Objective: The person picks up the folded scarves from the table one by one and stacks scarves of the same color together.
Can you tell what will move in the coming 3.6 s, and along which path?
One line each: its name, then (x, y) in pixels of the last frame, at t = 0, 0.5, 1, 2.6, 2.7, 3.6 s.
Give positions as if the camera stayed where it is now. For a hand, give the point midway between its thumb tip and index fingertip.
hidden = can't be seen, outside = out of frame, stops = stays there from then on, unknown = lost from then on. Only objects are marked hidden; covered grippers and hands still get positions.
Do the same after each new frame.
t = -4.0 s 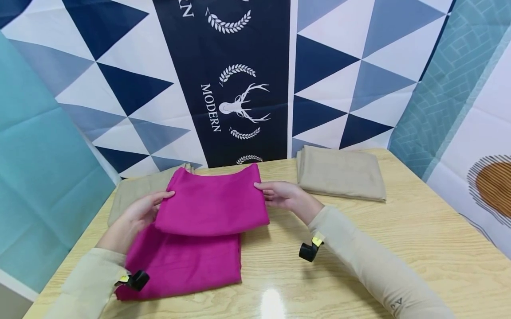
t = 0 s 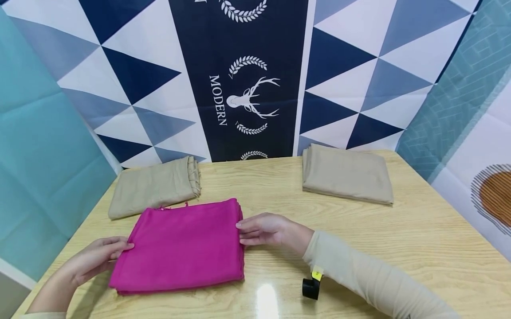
right hand: (245, 227) (275, 213) (310, 196) unknown

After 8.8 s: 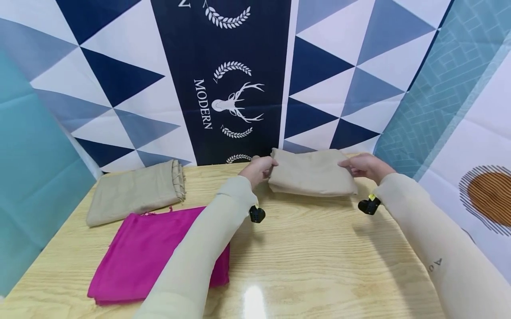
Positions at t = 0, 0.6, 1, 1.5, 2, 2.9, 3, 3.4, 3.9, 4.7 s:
folded plain beige scarf: (312, 173) (288, 168) (271, 167) (259, 169) (264, 172) (270, 182) (272, 183) (278, 188) (285, 194) (286, 203)
left hand: (282, 163) (258, 157) (241, 157) (228, 160) (233, 164) (241, 173) (241, 174) (249, 180) (256, 187) (252, 206)
right hand: (348, 166) (327, 158) (309, 156) (298, 158) (303, 160) (310, 168) (310, 169) (315, 175) (322, 179) (327, 196)

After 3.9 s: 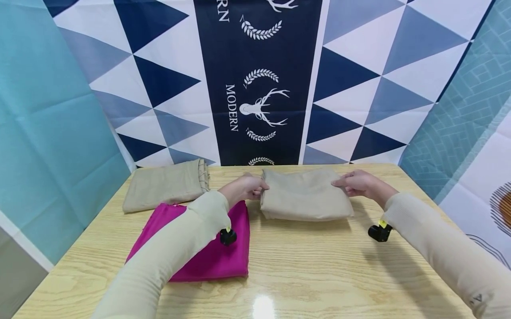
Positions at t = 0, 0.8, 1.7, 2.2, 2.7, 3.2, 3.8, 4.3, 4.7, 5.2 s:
folded beige scarf with fringe: (167, 185) (167, 185) (167, 185) (167, 185) (167, 185) (167, 184) (168, 185) (177, 184) (190, 182) (204, 181)
left hand: (278, 187) (274, 204) (272, 195) (235, 172) (190, 181) (193, 188) (200, 194) (212, 190) (224, 188) (238, 188)
right hand: (343, 183) (347, 199) (347, 190) (324, 188) (314, 193) (313, 197) stops

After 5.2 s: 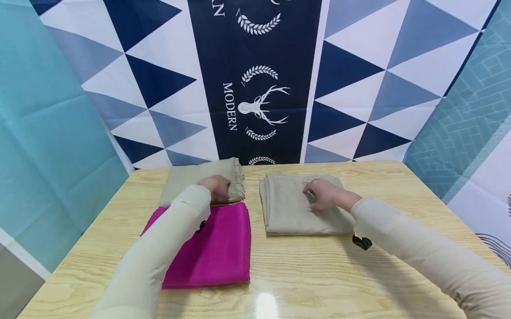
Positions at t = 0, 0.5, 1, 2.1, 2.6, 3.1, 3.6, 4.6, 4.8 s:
folded beige scarf with fringe: (202, 183) (211, 182) (210, 183) (210, 183) (211, 184) (212, 183) (211, 184) (212, 180) (213, 178)
left hand: (238, 190) (245, 187) (216, 177) (182, 178) (183, 186) (187, 189) unknown
right hand: (314, 201) (311, 197) (281, 178) (262, 167) (257, 176) (250, 177) (243, 179) (247, 170) (251, 167)

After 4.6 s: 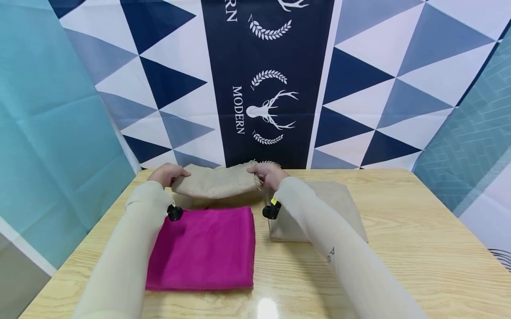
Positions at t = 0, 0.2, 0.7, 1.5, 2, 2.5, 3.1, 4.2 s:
folded beige scarf with fringe: (218, 182) (220, 180) (228, 175) (242, 168) (255, 166) (267, 166) (281, 167) (297, 172)
left hand: (195, 175) (197, 173) (204, 168) (217, 160) (226, 157) (239, 156) (254, 159) (266, 163)
right hand: (253, 173) (258, 170) (267, 163) (282, 158) (296, 157) (309, 158) (324, 159) (341, 166)

